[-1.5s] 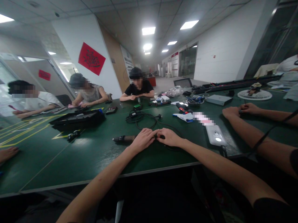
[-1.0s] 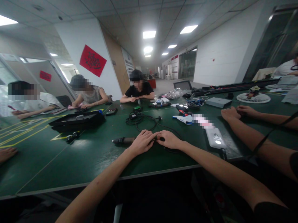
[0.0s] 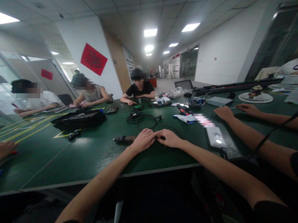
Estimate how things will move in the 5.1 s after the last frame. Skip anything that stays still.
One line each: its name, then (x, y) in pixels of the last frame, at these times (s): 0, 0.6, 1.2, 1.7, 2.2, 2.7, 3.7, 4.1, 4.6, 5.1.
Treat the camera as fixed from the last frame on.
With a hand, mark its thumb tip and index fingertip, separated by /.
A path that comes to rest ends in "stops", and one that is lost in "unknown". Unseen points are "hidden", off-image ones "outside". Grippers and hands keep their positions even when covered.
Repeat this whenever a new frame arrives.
left hand: (155, 139)/(161, 131) (154, 139)/(161, 132) (155, 140)/(161, 131) (154, 140)/(161, 131) (154, 140)/(161, 132) (155, 140)/(160, 131) (155, 141)/(156, 137) (154, 140)/(159, 135) (154, 140)/(159, 134) (154, 140)/(160, 132)

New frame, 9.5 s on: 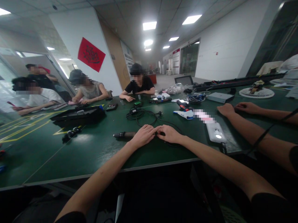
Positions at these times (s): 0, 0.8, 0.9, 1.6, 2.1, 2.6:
black corded electric screwdriver: (130, 135) (130, 135) (130, 135) (127, 136) (83, 149) (71, 156)
left hand: (155, 135)/(160, 127) (152, 135)/(155, 133) (153, 135)/(155, 134) (151, 133)/(152, 133) (110, 128)/(109, 129) (99, 131)/(94, 133)

